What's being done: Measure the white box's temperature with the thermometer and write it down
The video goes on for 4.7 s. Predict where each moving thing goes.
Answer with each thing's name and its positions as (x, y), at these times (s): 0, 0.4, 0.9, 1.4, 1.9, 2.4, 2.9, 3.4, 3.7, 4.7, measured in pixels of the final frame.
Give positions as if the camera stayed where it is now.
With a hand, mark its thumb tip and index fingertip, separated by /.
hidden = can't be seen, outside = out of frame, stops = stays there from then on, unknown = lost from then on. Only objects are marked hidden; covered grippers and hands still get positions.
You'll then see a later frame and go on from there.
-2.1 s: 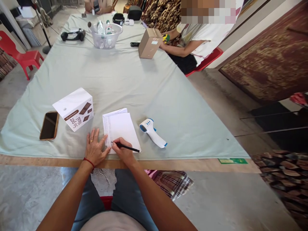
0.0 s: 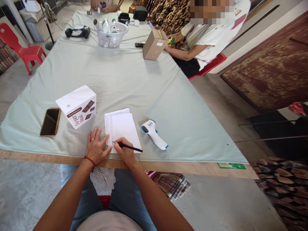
white Super Meal box: (78, 107) (78, 107) (78, 107) (78, 107) (78, 107) (78, 107) (78, 107) (80, 117) (85, 142) (86, 144)
white and blue infrared thermometer: (154, 134) (154, 134) (154, 134) (154, 134) (154, 134) (154, 134) (149, 129) (132, 148) (109, 155) (102, 153)
black pen: (129, 147) (130, 147) (129, 147) (130, 147) (130, 148) (130, 141) stops
right hand: (116, 143)/(116, 145) (117, 142)/(117, 144) (117, 143)/(117, 145) (118, 142)/(118, 144) (118, 143)/(118, 144) (131, 135)/(126, 126) (146, 133)/(154, 128) (122, 154)/(121, 153) (103, 162)/(104, 169) (96, 158)/(96, 161)

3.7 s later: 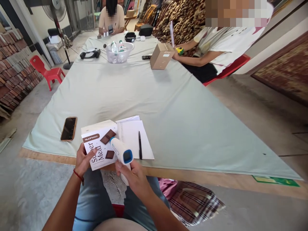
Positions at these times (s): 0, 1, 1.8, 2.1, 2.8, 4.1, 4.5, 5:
white Super Meal box: (100, 144) (101, 145) (101, 145) (95, 128) (95, 109) stops
white and blue infrared thermometer: (122, 154) (115, 152) (117, 153) (140, 158) (171, 144) (172, 141) stops
black pen: (140, 145) (140, 145) (140, 145) (140, 145) (140, 145) (140, 155) stops
left hand: (96, 149)/(92, 144) (99, 153)/(94, 143) (100, 154)/(93, 144) (96, 139)/(86, 130) (107, 132)/(97, 126) (121, 150)/(121, 138) stops
right hand: (116, 161)/(117, 169) (110, 158)/(110, 161) (112, 160)/(112, 162) (135, 163)/(133, 169) (165, 149)/(166, 145) (133, 147)/(128, 142) (129, 149)/(128, 149) (127, 149)/(127, 153)

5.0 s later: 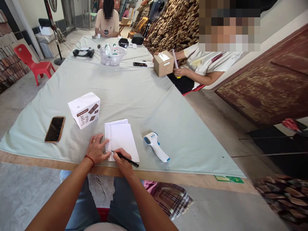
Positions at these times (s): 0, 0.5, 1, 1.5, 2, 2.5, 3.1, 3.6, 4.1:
white Super Meal box: (85, 110) (85, 110) (85, 110) (85, 110) (85, 110) (85, 110) (85, 110) (84, 110) (86, 126)
white and blue infrared thermometer: (155, 146) (155, 146) (155, 146) (155, 146) (155, 146) (155, 146) (155, 146) (152, 142) (101, 147)
black pen: (126, 158) (125, 159) (126, 159) (127, 159) (126, 160) (127, 159) (122, 143) (108, 134) (108, 134)
left hand: (109, 152)/(109, 141) (109, 152)/(109, 141) (108, 152)/(109, 141) (108, 152)/(109, 141) (108, 152)/(108, 141) (108, 152)/(108, 141) (106, 149)/(106, 141) (86, 123)/(74, 115) (82, 135)/(81, 130)
right hand: (115, 153)/(114, 156) (115, 153)/(115, 156) (116, 153)/(115, 156) (116, 152)/(115, 155) (116, 153)/(116, 156) (117, 153)/(116, 155) (129, 140)/(122, 131) (150, 147)/(154, 144) (100, 152)/(102, 158)

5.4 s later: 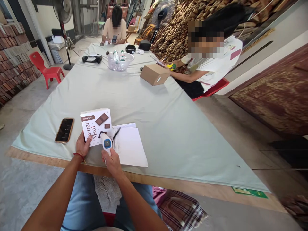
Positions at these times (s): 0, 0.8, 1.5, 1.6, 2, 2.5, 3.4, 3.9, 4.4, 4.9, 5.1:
white Super Meal box: (96, 126) (88, 121) (88, 120) (88, 120) (89, 118) stops
white and blue infrared thermometer: (106, 144) (137, 154) (164, 145) (164, 143) (167, 151) stops
black pen: (116, 133) (116, 133) (116, 133) (116, 133) (114, 138) (159, 149) (137, 159) stops
left hand: (91, 135)/(90, 132) (91, 135)/(79, 128) (91, 135)/(77, 125) (91, 136)/(78, 126) (87, 136)/(80, 131) (95, 139)/(93, 143) (117, 155)/(117, 148) stops
right hand: (103, 150)/(104, 154) (130, 157)/(130, 161) (159, 151)/(163, 146) (160, 149)/(166, 144) (120, 133)/(116, 130) (139, 140)/(140, 141) (124, 156)/(124, 157) stops

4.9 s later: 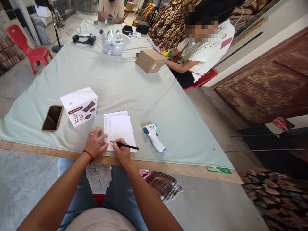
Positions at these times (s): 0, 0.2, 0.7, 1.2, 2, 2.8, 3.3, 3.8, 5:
white Super Meal box: (79, 107) (79, 107) (79, 107) (79, 107) (79, 106) (88, 116) (88, 116) (88, 115) (82, 108)
white and blue infrared thermometer: (154, 137) (154, 137) (154, 137) (154, 137) (151, 132) (96, 135) (96, 133) (97, 132) (132, 135)
black pen: (125, 145) (125, 145) (125, 145) (130, 147) (122, 134) stops
left hand: (107, 143)/(108, 137) (107, 143)/(107, 136) (107, 143)/(107, 137) (106, 143)/(107, 136) (80, 122)/(68, 113) (83, 127)/(81, 125) (82, 126)/(82, 126) (82, 126)/(82, 126) (82, 125)/(71, 118)
right hand: (115, 144)/(114, 144) (115, 144)/(114, 145) (116, 143)/(115, 145) (120, 140)/(118, 139) (146, 137)/(153, 136) (93, 137)/(94, 145) (93, 135)/(94, 142) (94, 135)/(95, 142) (130, 141)/(130, 136)

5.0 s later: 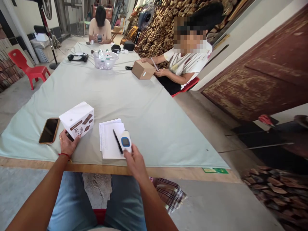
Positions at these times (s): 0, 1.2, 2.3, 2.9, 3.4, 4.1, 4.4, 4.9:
white and blue infrared thermometer: (126, 142) (153, 147) stops
black pen: (117, 141) (120, 144) (123, 157) stops
left hand: (79, 136)/(68, 130) (104, 152)/(105, 144) stops
right hand: (125, 149)/(125, 144) (120, 144)/(115, 136) (111, 155)/(110, 155) stops

